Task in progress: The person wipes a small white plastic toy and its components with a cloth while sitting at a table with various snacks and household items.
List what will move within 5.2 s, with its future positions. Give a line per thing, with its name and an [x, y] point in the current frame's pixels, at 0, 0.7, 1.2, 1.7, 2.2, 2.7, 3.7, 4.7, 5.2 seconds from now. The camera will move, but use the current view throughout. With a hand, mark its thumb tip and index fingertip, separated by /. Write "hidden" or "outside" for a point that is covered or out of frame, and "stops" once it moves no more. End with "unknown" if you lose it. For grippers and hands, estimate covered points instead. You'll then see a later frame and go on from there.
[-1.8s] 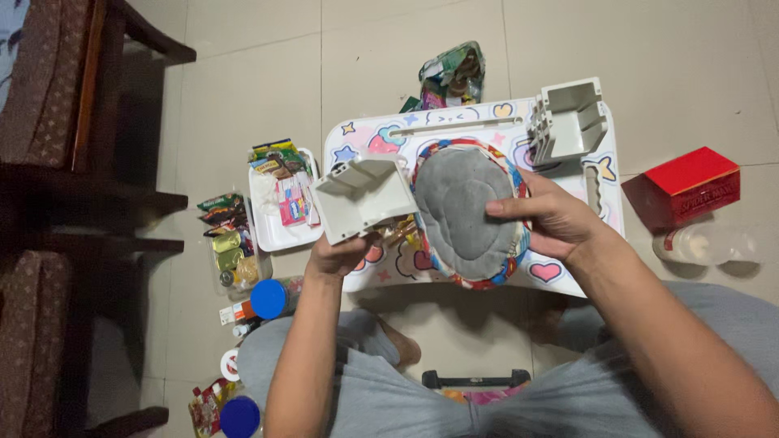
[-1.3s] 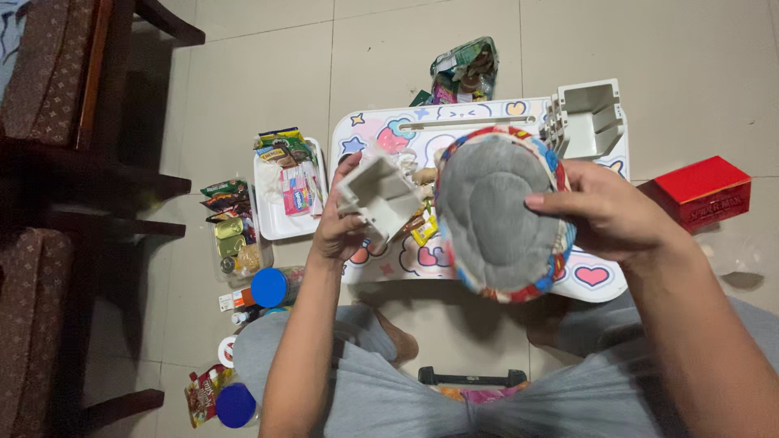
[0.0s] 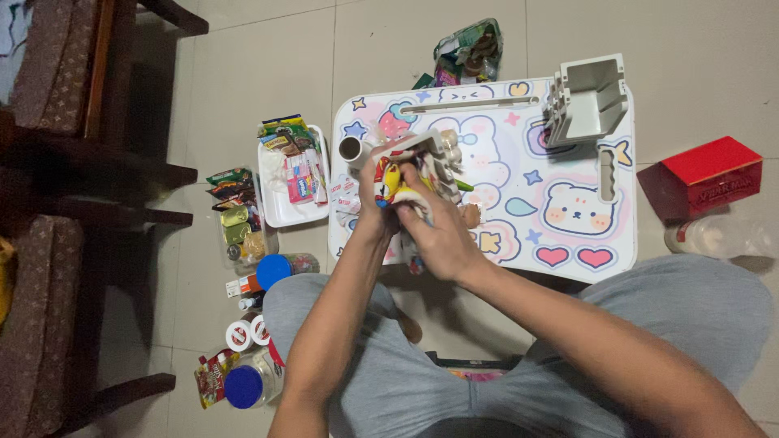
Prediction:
small white plastic organizer bin: [408, 151] [388, 155] [418, 164] [415, 161] [420, 159] stops
round gray and yellow patterned cloth: [399, 189] [453, 212] [442, 238] [437, 230] [436, 227] [439, 218] stops
left hand: [381, 155]/[401, 145] [351, 141]/[377, 133] [379, 150]/[409, 138] [385, 143]/[415, 137] [389, 145]/[412, 140] [387, 139]/[411, 135] [391, 136]/[417, 135] [387, 138]/[412, 135] [386, 146]/[412, 140]
right hand: [402, 210]/[405, 171] [449, 186]/[436, 163] [421, 194]/[406, 186] [415, 187]/[405, 180] [418, 181]/[407, 173] [423, 169]/[408, 167] [414, 173]/[404, 176] [421, 190]/[416, 190] [422, 184]/[421, 179]

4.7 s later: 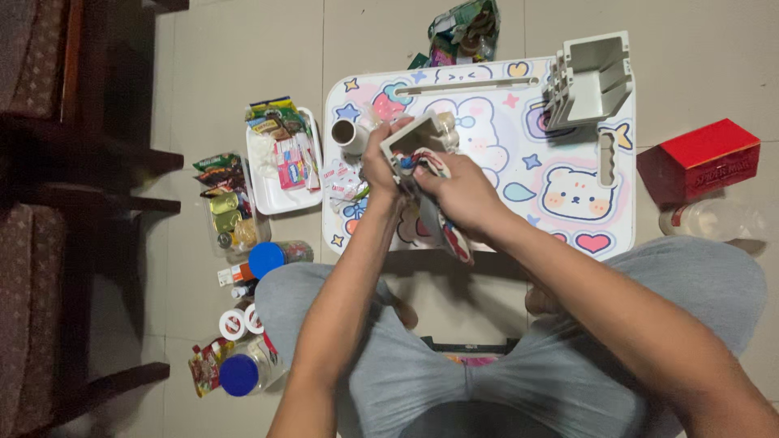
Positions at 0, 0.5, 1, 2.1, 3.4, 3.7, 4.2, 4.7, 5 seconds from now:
small white plastic organizer bin: [414, 144] [417, 142] [424, 145] [422, 151] [429, 173] [415, 163] [428, 128] [411, 126] [414, 133]
round gray and yellow patterned cloth: [441, 209] [440, 203] [442, 205] [452, 213] [460, 182] [499, 158] [434, 191] [439, 169] [486, 123]
left hand: [383, 123]/[409, 119] [382, 132]/[408, 126] [385, 133]/[416, 127] [380, 134]/[420, 131] [415, 127]/[437, 141] [390, 135]/[413, 119] [399, 132]/[420, 130] [381, 133]/[397, 111] [377, 133]/[384, 113]
right hand: [419, 176]/[413, 176] [421, 170]/[419, 164] [420, 163]/[421, 162] [437, 173]/[425, 175] [439, 174]/[428, 172] [495, 130]/[483, 112] [429, 161]/[432, 156] [450, 127]/[463, 103] [522, 94]/[528, 58]

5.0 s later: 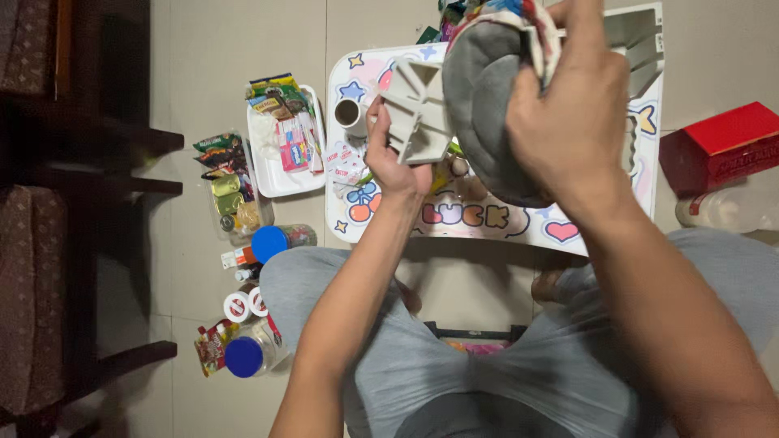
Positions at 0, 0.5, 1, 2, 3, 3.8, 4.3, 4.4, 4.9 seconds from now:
small white plastic organizer bin: [417, 112] [398, 108] [407, 111] [404, 94] [412, 110] [423, 102] [418, 102] [426, 100] [413, 101]
round gray and yellow patterned cloth: [497, 103] [434, 128] [431, 127] [443, 167] [443, 124] [443, 148] [441, 136] [446, 137] [439, 134]
left hand: [378, 112]/[386, 90] [370, 115]/[378, 97] [376, 120]/[387, 96] [372, 102]/[390, 103] [379, 112]/[394, 104] [386, 99]/[402, 86] [377, 101]/[397, 89] [386, 100]/[409, 88] [373, 100]/[388, 89]
right hand: [539, 70]/[547, 28] [422, 174]/[442, 84] [430, 160]/[423, 123] [439, 171]/[427, 157] [431, 158]/[434, 108] [433, 177]/[426, 162] [446, 183]/[431, 151] [440, 183]/[429, 163] [439, 173]/[420, 157]

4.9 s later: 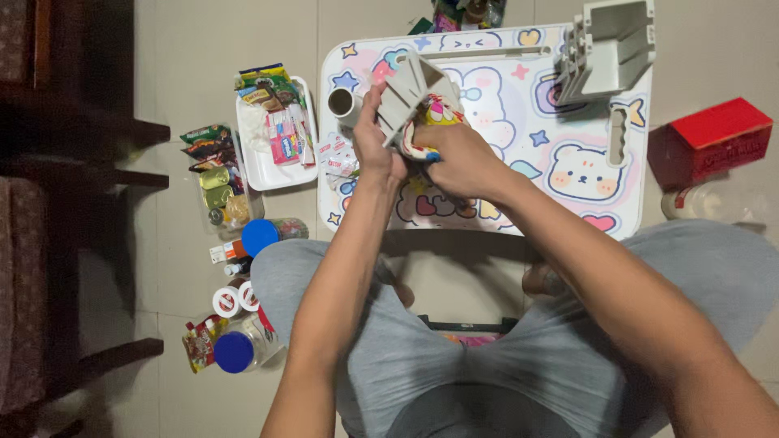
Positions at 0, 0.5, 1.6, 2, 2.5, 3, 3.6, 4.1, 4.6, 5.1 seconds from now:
small white plastic organizer bin: [410, 95] [414, 98] [414, 104] [412, 105] [416, 104] [421, 120] [424, 118] [420, 113] [426, 116] [420, 107]
round gray and yellow patterned cloth: [436, 128] [437, 137] [441, 167] [429, 142] [429, 146] [431, 150] [488, 147] [478, 135] [474, 137] [473, 127]
left hand: [369, 92]/[385, 82] [376, 96]/[391, 85] [377, 106]/[393, 94] [375, 104]/[389, 91] [386, 99]/[405, 94] [389, 110]/[405, 103] [403, 116]/[415, 115] [394, 110]/[410, 108] [394, 105]/[414, 103] [390, 108]/[413, 102]
right hand: [436, 167]/[416, 151] [435, 177]/[426, 157] [440, 166]/[416, 145] [441, 160]/[433, 116] [424, 152]/[410, 126] [457, 162]/[425, 138] [423, 148]/[432, 147] [416, 153]/[420, 143] [419, 148]/[423, 149] [417, 145]/[422, 150]

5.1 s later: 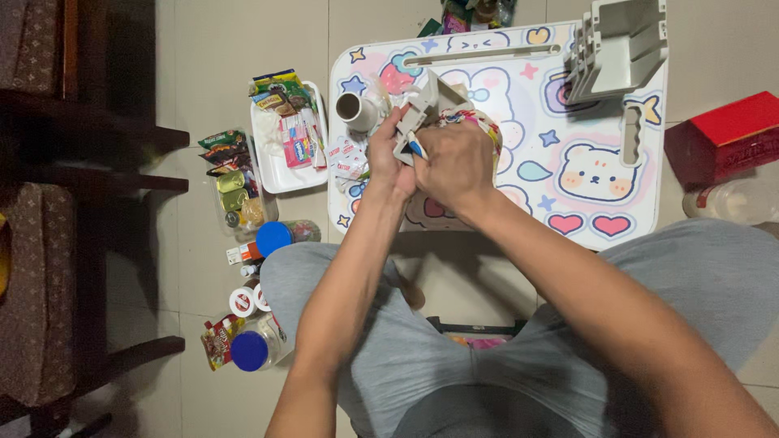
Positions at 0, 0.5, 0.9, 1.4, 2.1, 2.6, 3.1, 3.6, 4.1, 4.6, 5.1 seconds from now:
small white plastic organizer bin: [426, 109] [426, 111] [429, 115] [398, 120] [416, 116] [434, 120] [406, 116] [423, 116] [438, 134] [428, 133] [432, 152]
round gray and yellow patterned cloth: [475, 129] [466, 127] [467, 130] [449, 157] [441, 191] [450, 190] [497, 59] [448, 117] [460, 149] [484, 141] [444, 98]
left hand: [396, 111]/[418, 105] [387, 114]/[410, 103] [392, 114]/[406, 92] [370, 133]/[380, 111] [372, 117]/[403, 111] [390, 116]/[416, 111] [365, 94]/[392, 80] [388, 93]/[416, 90] [417, 112]/[452, 116] [397, 113]/[420, 108] [409, 115]/[433, 110]
right hand: [419, 149]/[424, 153] [425, 150]/[431, 149] [435, 159]/[436, 155] [464, 121]/[474, 127] [415, 140]/[407, 143] [429, 121]/[413, 132] [510, 19]/outside [447, 120]/[448, 101] [452, 131]/[468, 92] [460, 106]/[462, 81] [438, 122]/[439, 101]

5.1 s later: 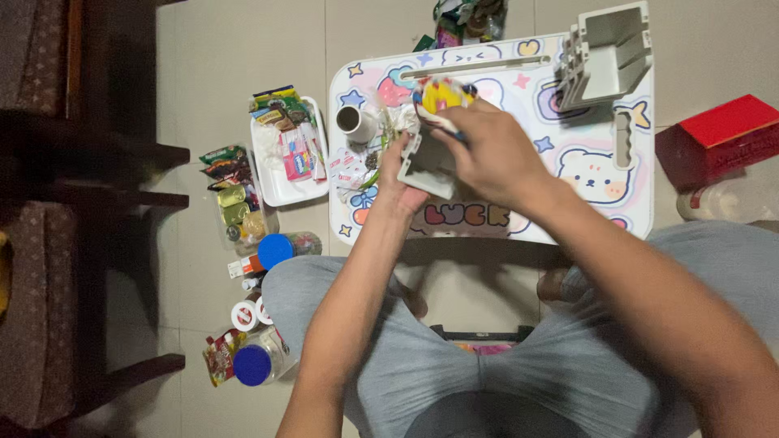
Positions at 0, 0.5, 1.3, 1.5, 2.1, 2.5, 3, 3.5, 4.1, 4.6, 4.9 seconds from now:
small white plastic organizer bin: [428, 164] [434, 148] [408, 112] [405, 100] [417, 123] [424, 136] [432, 151] [418, 134] [400, 112] [395, 120] [395, 119]
round gray and yellow patterned cloth: [444, 112] [500, 151] [487, 99] [469, 94] [452, 103] [446, 111] [467, 86] [452, 110] [457, 110] [465, 100] [452, 97]
left hand: [406, 129]/[429, 124] [393, 133]/[437, 137] [367, 113]/[408, 93] [393, 106]/[436, 94] [409, 112]/[447, 104] [404, 111]/[450, 97] [408, 114]/[448, 109] [406, 100]/[452, 85] [379, 101]/[428, 87] [360, 109]/[417, 88] [379, 118]/[425, 100]
right hand: [439, 134]/[439, 115] [495, 105]/[488, 102] [482, 108]/[484, 74] [431, 148]/[433, 99] [422, 178]/[408, 130] [430, 189]/[398, 154] [442, 147]/[413, 117] [435, 181]/[408, 153] [430, 186]/[401, 158] [453, 176]/[418, 159] [443, 173]/[420, 145]

